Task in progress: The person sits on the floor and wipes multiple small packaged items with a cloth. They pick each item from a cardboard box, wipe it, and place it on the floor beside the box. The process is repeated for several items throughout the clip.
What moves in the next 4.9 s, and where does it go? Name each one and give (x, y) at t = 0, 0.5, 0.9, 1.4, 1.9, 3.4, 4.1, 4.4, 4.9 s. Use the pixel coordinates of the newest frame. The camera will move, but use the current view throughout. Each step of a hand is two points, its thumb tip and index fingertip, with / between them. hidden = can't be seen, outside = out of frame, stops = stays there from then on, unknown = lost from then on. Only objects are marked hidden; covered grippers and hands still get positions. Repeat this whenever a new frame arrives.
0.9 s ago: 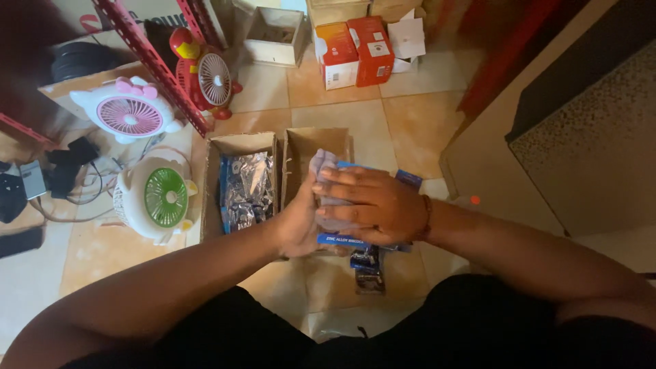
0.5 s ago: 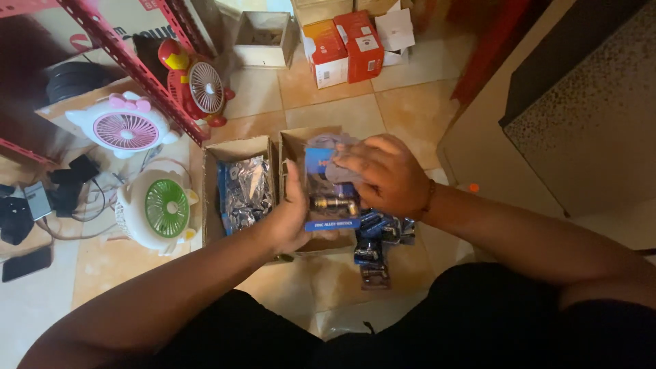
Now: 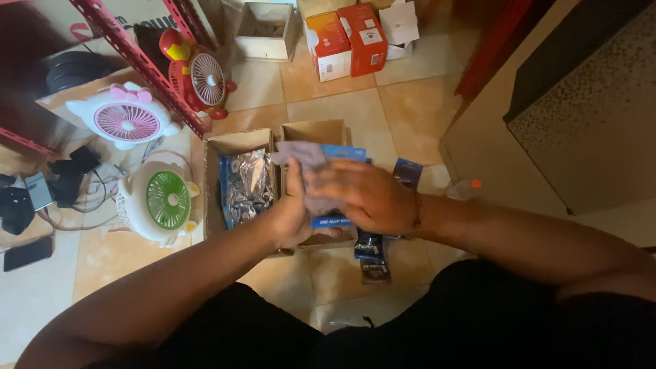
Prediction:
blue and white faucet blister pack: (336, 187) (303, 158) (319, 171) (320, 173) (336, 191) (339, 203) (332, 185) (344, 200) (329, 176)
grey wiping cloth: (305, 166) (320, 190) (363, 146) (284, 176) (332, 166) (326, 167) (315, 191) (344, 170) (378, 149)
left hand: (288, 154)/(346, 174) (283, 132)/(328, 151) (298, 139)/(322, 158) (298, 144)/(332, 168) (292, 147)/(332, 162) (296, 141)/(337, 163) (280, 143)/(322, 187) (348, 168)/(356, 187) (331, 164)/(329, 165)
right hand: (337, 199)/(313, 192) (338, 221)/(331, 215) (367, 165)/(358, 136) (320, 217)/(296, 212) (343, 181)/(323, 159) (347, 197)/(324, 187) (333, 219)/(311, 216) (351, 176)/(338, 158) (387, 156)/(371, 140)

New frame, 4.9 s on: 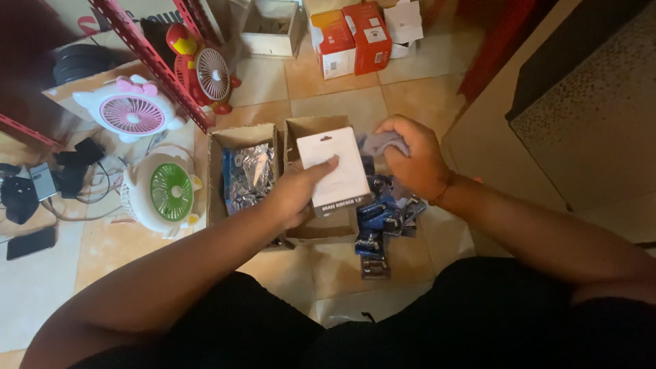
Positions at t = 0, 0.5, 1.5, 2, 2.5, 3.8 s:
blue and white faucet blister pack: (334, 171) (320, 171) (394, 206) (400, 205) (384, 211) (383, 201)
grey wiping cloth: (384, 145) (403, 191) (418, 229) (415, 242) (406, 210) hidden
left hand: (337, 159)/(335, 160) (314, 152)/(328, 163) (299, 162)/(305, 169) (300, 164)/(306, 172) (308, 169)/(313, 178) (313, 282)/(309, 277)
right hand: (393, 152)/(377, 136) (337, 200)/(342, 187) (417, 198)/(415, 202) (407, 226)/(407, 223) (393, 186)/(391, 188) (391, 207)/(381, 182)

